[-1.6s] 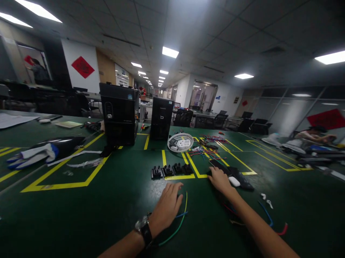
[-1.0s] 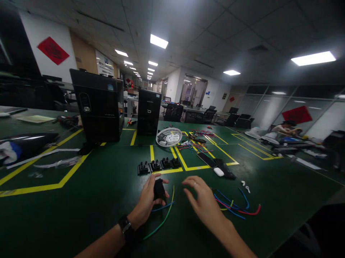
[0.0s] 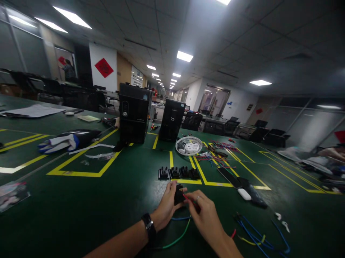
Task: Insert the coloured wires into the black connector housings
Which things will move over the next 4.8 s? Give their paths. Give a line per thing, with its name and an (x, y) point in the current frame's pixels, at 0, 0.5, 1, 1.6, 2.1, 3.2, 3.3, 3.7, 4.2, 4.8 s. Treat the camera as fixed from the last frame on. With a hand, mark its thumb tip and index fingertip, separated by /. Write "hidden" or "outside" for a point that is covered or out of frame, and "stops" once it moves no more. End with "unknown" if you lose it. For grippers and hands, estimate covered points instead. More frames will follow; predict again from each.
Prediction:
black connector housing: (179, 194) (177, 190) (180, 190) (181, 190) (158, 162) (168, 175) (166, 172) (179, 174) (175, 176) (178, 185)
black connector housing: (194, 174) (194, 174) (194, 174) (194, 174) (194, 174) (203, 175) (219, 175) stops
red wire: (232, 237) (222, 230) (222, 228) (228, 233) (214, 247) (199, 247) stops
yellow-green wire: (253, 243) (253, 243) (253, 243) (253, 243) (253, 243) hidden hidden (245, 237) (235, 215) (186, 192)
left hand: (174, 181)/(178, 181) (184, 188)/(181, 183) (186, 191)/(185, 185) (185, 185)/(186, 180) (152, 157)/(155, 156) (169, 179)/(173, 170) (166, 175)/(167, 164) (183, 180)/(182, 173) (181, 179)/(177, 170) (187, 191)/(179, 171)
right hand: (189, 200)/(182, 196) (188, 204)/(180, 196) (189, 207)/(182, 200) (190, 208)/(184, 202) (178, 227)/(170, 224) (206, 180)/(204, 167) (217, 185)/(213, 174) (255, 254)/(245, 241) (242, 214)/(235, 215) (189, 197)/(184, 188)

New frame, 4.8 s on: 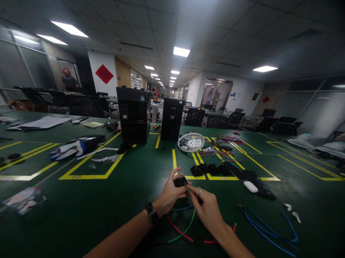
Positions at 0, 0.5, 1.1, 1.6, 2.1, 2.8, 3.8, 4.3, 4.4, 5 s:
black connector housing: (180, 182) (184, 187) (184, 186) (184, 185) (185, 185) (173, 157) (171, 170) stops
black connector housing: (196, 171) (196, 171) (196, 171) (196, 171) (196, 171) (196, 171) (202, 171) (183, 181) (179, 180) (181, 185)
yellow-green wire: (189, 189) (189, 191) hidden hidden hidden hidden (184, 222) stops
blue wire: (264, 235) (264, 235) (264, 235) (264, 235) (264, 235) (264, 235) (245, 212) (207, 190) (192, 186) (196, 198)
left hand: (189, 188)/(181, 169) (180, 179)/(182, 171) (182, 182)/(183, 172) (183, 181)/(182, 171) (180, 177)/(184, 175) (160, 151)/(163, 152) (202, 176)/(199, 169) (189, 188)/(180, 176) (186, 187)/(178, 173) (179, 175)/(181, 173)
right hand: (192, 194)/(186, 185) (192, 196)/(185, 187) (191, 196)/(184, 188) (191, 197)/(186, 186) (190, 199)/(183, 186) (187, 202)/(185, 205) (247, 217)/(244, 216) (210, 192)/(205, 190) (195, 189)/(190, 184) (192, 194)/(185, 187)

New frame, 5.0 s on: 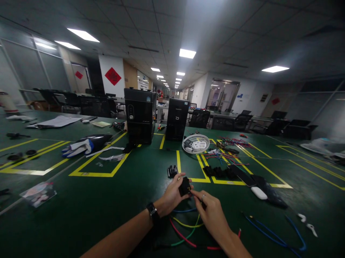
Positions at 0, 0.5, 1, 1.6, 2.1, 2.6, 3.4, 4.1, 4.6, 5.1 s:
black connector housing: (185, 187) (185, 187) (185, 187) (185, 187) (185, 186) (172, 172) stops
black connector housing: (209, 171) (209, 171) (209, 171) (209, 171) (209, 171) (209, 171) (207, 169) (187, 191) (185, 191) (182, 187)
blue wire: (201, 201) (201, 203) (201, 202) (202, 206) (203, 200) (180, 218) (186, 224) stops
blue wire: (272, 235) (272, 235) (272, 235) (272, 235) (272, 235) (272, 235) (272, 235) (272, 235) (256, 226) (190, 199)
left hand: (183, 177)/(185, 175) (183, 178)/(185, 174) (184, 178)/(186, 176) (187, 181)/(188, 176) (184, 177)/(185, 172) (163, 161)/(167, 162) (176, 173)/(176, 168) (184, 178)/(187, 178) (183, 180)/(186, 180) (179, 177)/(184, 177)
right hand: (196, 197)/(188, 190) (196, 198)/(188, 191) (196, 199)/(189, 189) (195, 202)/(187, 194) (196, 197)/(188, 196) (187, 201)/(180, 195) (199, 170)/(200, 162) (195, 197)/(191, 182) (269, 226)/(264, 225) (194, 202)/(188, 194)

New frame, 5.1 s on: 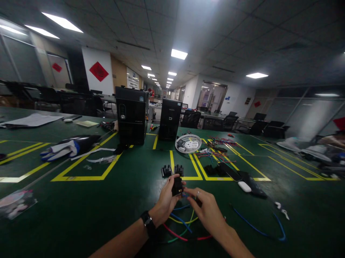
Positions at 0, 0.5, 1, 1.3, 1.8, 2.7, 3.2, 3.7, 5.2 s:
black connector housing: (177, 186) (179, 187) (179, 188) (180, 190) (176, 183) (164, 166) (191, 170) (187, 172) (187, 172)
black connector housing: (210, 171) (210, 171) (210, 171) (210, 171) (210, 171) (210, 171) (210, 171) (206, 170) (175, 185)
blue wire: (185, 196) (187, 197) (187, 197) (204, 204) (244, 220) (174, 214) (186, 211) stops
blue wire: (270, 237) (270, 237) (270, 237) (270, 237) (270, 237) (270, 237) (270, 237) (270, 237) (193, 189)
left hand: (174, 176)/(178, 175) (176, 177)/(179, 178) (176, 177)/(180, 178) (178, 181)/(180, 181) (174, 175)/(176, 173) (158, 157)/(161, 159) (178, 173)/(178, 169) (180, 179)/(182, 174) (172, 175)/(174, 172)
right hand: (189, 198)/(183, 191) (189, 198)/(182, 192) (189, 201)/(182, 190) (190, 202)/(180, 192) (191, 193)/(182, 190) (181, 206)/(175, 202) (191, 178)/(188, 164) (202, 168)/(203, 161) (198, 195)/(191, 189)

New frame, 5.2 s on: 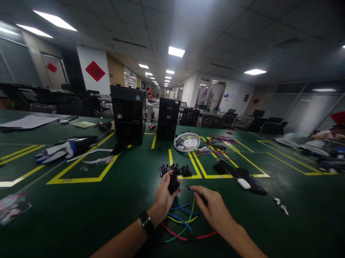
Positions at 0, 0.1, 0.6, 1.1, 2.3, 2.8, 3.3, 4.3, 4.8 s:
black connector housing: (173, 185) (174, 184) (175, 186) (177, 186) (154, 167) (186, 180) (194, 170) (197, 170) (197, 170)
red wire: (192, 239) (192, 239) (192, 239) (192, 239) (192, 239) (192, 239) (192, 239) (195, 223) (274, 242)
yellow-green wire: (188, 223) (188, 223) (188, 223) (188, 223) (188, 223) (188, 223) (188, 223) (206, 198) (258, 224)
yellow-green wire: (182, 221) (182, 221) (182, 221) (182, 221) (182, 221) (182, 221) (182, 221) (180, 221) (251, 219)
blue wire: (179, 207) (179, 207) (179, 207) (179, 207) (179, 207) (179, 207) (179, 207) (173, 215) (247, 215)
blue wire: (180, 219) (180, 219) (180, 219) (180, 219) (180, 219) (180, 219) (180, 219) (173, 219) (244, 216)
blue wire: (185, 212) (185, 212) (185, 212) (185, 212) (185, 212) (185, 212) (185, 212) (174, 212) (248, 212)
blue wire: (191, 188) (185, 189) (187, 192) (188, 196) hidden (200, 218) (200, 218) (208, 204) (254, 215)
left hand: (170, 174)/(172, 171) (171, 174)/(173, 172) (173, 176)/(174, 173) (174, 179)/(177, 173) (147, 155)/(153, 158) (180, 176)/(183, 174) (163, 175)/(164, 165) (159, 177)/(162, 168) (161, 181)/(164, 172)
right hand: (197, 194)/(189, 188) (190, 195)/(181, 188) (188, 195)/(181, 188) (188, 198)/(182, 185) unknown

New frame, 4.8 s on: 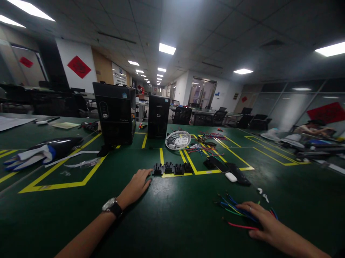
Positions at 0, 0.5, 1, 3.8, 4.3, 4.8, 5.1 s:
black connector housing: (211, 163) (200, 171) (181, 183) (165, 188) (162, 185) (161, 176) (152, 169)
red wire: (248, 228) (256, 240) (256, 240) hidden (191, 215) (200, 214) (195, 217)
left hand: (151, 180)/(154, 171) (146, 174)/(151, 170) (169, 186)/(174, 182) (157, 178)/(168, 177) (155, 174)/(163, 170) (150, 163)/(155, 160) (145, 157)/(149, 157)

